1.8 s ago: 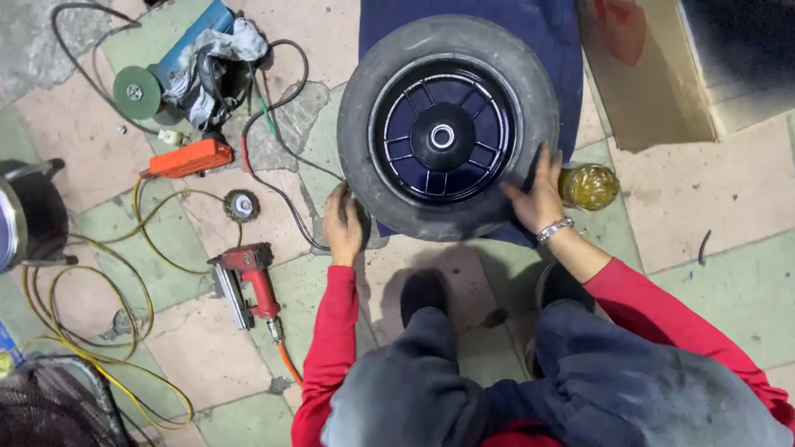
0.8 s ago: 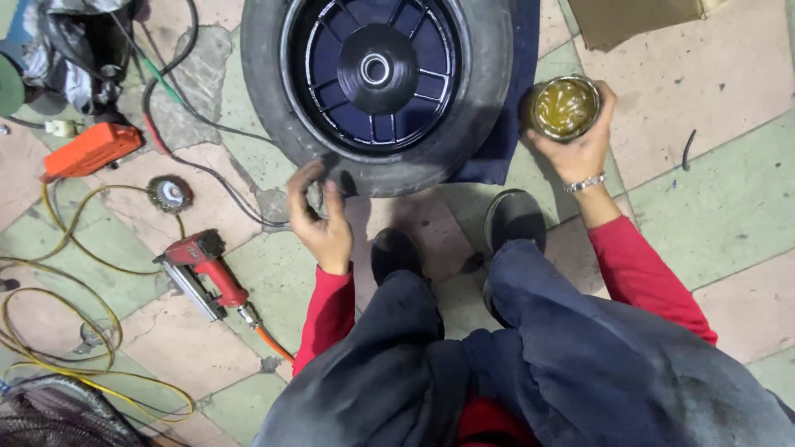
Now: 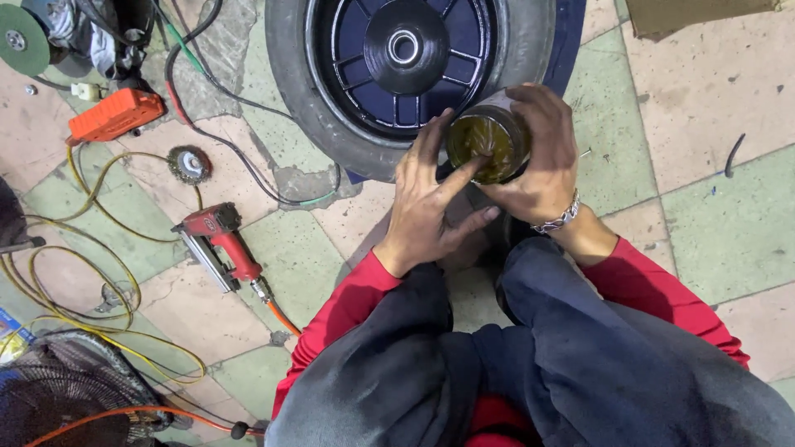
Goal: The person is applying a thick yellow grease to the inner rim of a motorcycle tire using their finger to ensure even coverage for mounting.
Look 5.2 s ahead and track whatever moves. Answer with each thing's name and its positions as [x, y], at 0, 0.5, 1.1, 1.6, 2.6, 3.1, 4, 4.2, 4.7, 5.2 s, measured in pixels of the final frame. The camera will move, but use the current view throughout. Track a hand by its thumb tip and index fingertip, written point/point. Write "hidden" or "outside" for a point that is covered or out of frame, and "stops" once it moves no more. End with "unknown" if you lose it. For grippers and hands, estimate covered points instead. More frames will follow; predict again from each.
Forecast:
open jar of yellow grease: [489, 143] [517, 138] stops
left hand: [496, 209]/[487, 155] [352, 138]/[396, 138] [378, 138]/[381, 135] [400, 171]/[402, 133] [409, 179]/[408, 141] [392, 171]/[390, 134] [382, 177]/[378, 139] [353, 148]/[359, 108] [403, 174]/[395, 138] [395, 184]/[405, 150]
right hand: [471, 172]/[514, 105] [497, 161]/[548, 101] [496, 157]/[551, 100] [495, 159]/[545, 100] [498, 158]/[550, 97] [496, 154]/[552, 96] [497, 155]/[555, 98] [495, 155]/[555, 95] [496, 153]/[554, 94] [495, 160]/[550, 97]

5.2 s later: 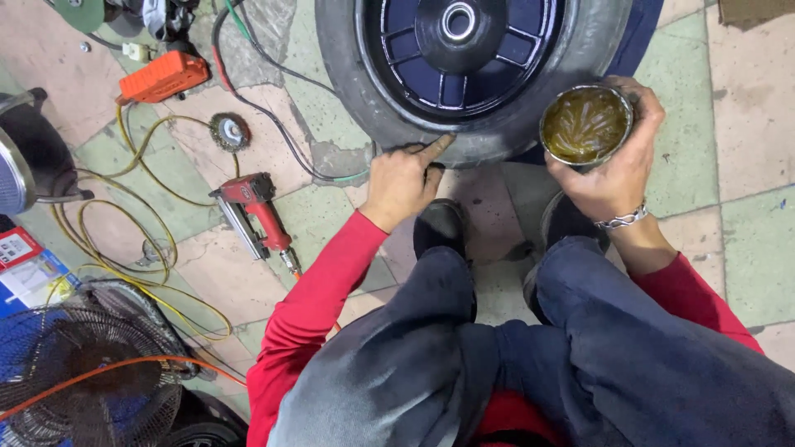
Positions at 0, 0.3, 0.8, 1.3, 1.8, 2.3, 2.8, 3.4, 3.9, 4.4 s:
open jar of yellow grease: [586, 125] [592, 124] [592, 125] [623, 83] [550, 188] [517, 142] [508, 153] [561, 133] stops
left hand: [435, 167]/[450, 131] [372, 136]/[386, 86] [472, 170]/[463, 169] [345, 108]/[321, 97] [301, 7]/outside [463, 209]/[475, 153] [479, 221]/[497, 158] [437, 151]/[447, 111] [447, 141]/[458, 109] [411, 145]/[423, 108]
right hand: [551, 150]/[626, 85] [553, 148]/[631, 85] [547, 150]/[632, 87] [610, 115]/[633, 49] [536, 233]/[556, 145] [497, 173]/[540, 95] [487, 172]/[530, 106] [538, 162]/[595, 90] [535, 168]/[594, 94] [534, 162]/[589, 88]

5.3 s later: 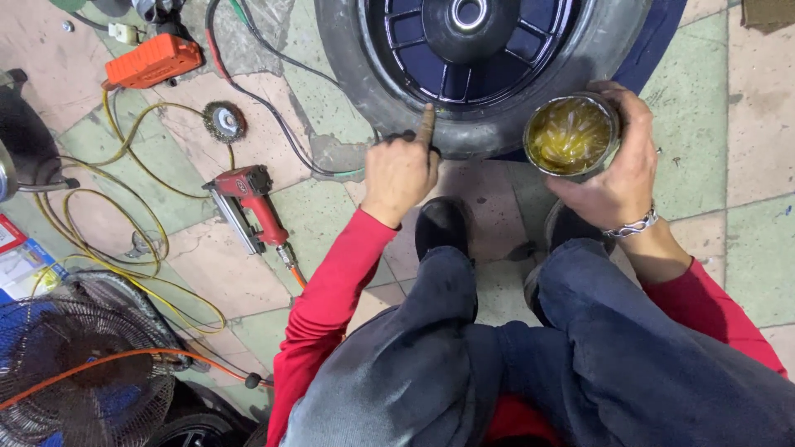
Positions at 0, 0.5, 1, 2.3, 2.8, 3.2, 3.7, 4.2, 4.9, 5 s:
open jar of yellow grease: [571, 135] [575, 137] [629, 148] [626, 129] [620, 133] [617, 134] stops
left hand: [432, 149]/[428, 102] [475, 156]/[473, 106] [537, 137]/[524, 84] [535, 144]/[529, 78] [487, 117]/[483, 68] [500, 156]/[499, 100] [547, 120]/[551, 71] [594, 67]/[575, 10] [384, 129]/[328, 103] [364, 120]/[330, 116]
right hand: [550, 167]/[614, 91] [548, 165]/[618, 92] [592, 173]/[687, 113] [588, 146]/[674, 93] [581, 145]/[666, 92] [578, 148]/[657, 97] [580, 149]/[659, 94] [584, 152]/[657, 92] outside outside

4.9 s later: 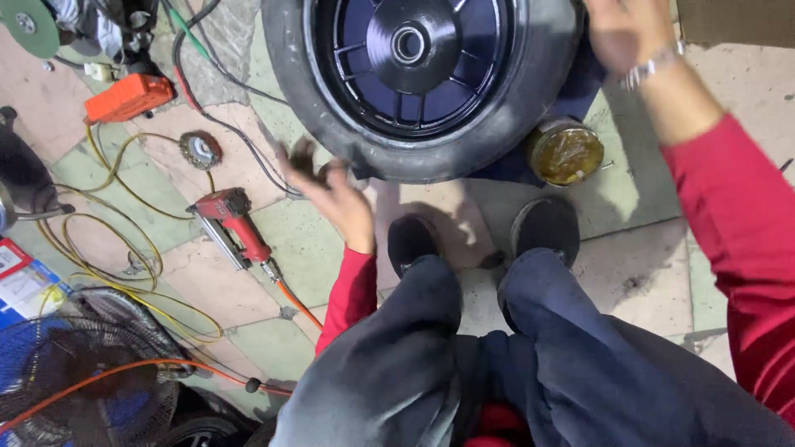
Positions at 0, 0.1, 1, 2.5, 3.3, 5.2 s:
left hand: [335, 165]/[278, 147] [315, 158]/[290, 150] [368, 162]/[372, 120] [325, 120]/[340, 84] [398, 185]/[422, 147] [315, 138]/[283, 128]
right hand: [593, 3]/outside outside [537, 99]/[553, 23] [534, 103]/[552, 29] [531, 102]/[547, 27] [543, 24]/outside

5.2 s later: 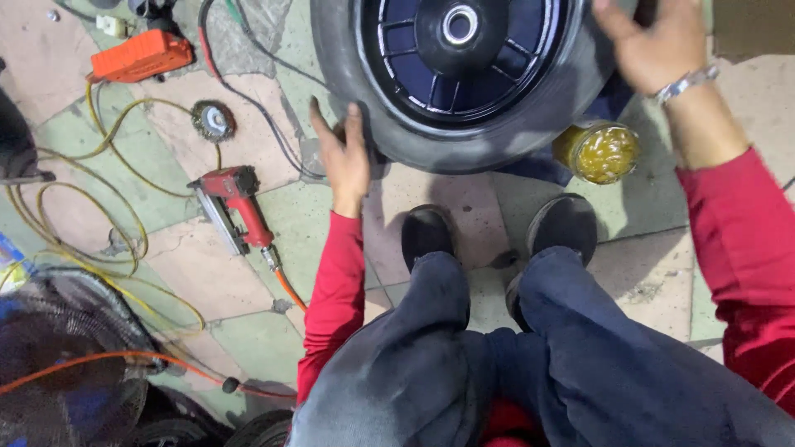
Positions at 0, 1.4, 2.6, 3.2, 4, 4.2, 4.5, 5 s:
open jar of yellow grease: [596, 151] [535, 164] [550, 162] stops
left hand: [352, 106]/[311, 97] [530, 222]/[533, 163] [432, 137]/[449, 120] [398, 144]/[405, 116] [386, 148]/[396, 104] [406, 159]/[413, 117] [415, 154]/[425, 118] [464, 168]/[472, 124]
right hand: [595, 13]/outside [511, 197]/[548, 127] [516, 185]/[562, 118] stops

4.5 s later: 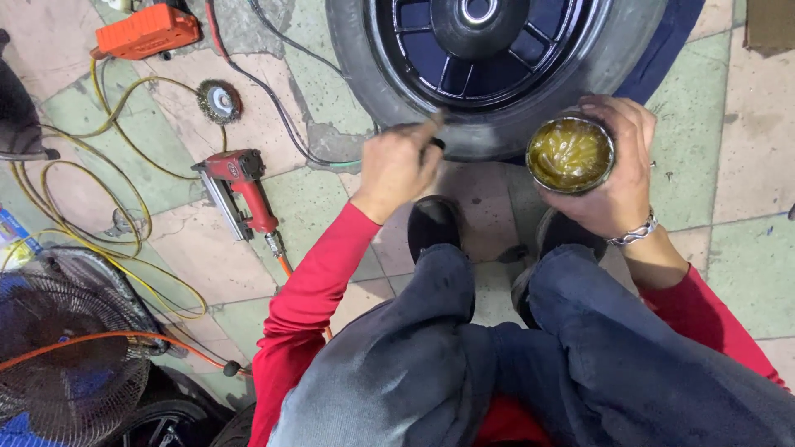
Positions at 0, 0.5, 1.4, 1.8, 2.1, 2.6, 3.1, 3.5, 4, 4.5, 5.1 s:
open jar of yellow grease: [571, 153] [569, 153] [573, 153] [574, 154] [576, 155] [575, 155] [575, 156] [602, 142] [675, 68] [567, 225] [527, 146]
left hand: [427, 143]/[439, 105] [477, 159]/[487, 112] [438, 149]/[430, 128] [460, 165]/[479, 125] [370, 112]/[392, 78] [466, 162]/[472, 142] [486, 156]/[492, 139] [471, 144]/[476, 127] [345, 88]/[326, 74] unknown
right hand: [533, 175]/[589, 111] [533, 174]/[587, 110] [534, 179]/[592, 112] [534, 181]/[593, 111] [540, 183]/[596, 111] [535, 181]/[596, 112] [535, 182]/[596, 113] [557, 176]/[633, 97] [673, 90]/[668, 23] [553, 265]/[557, 179] [496, 178]/[530, 99]

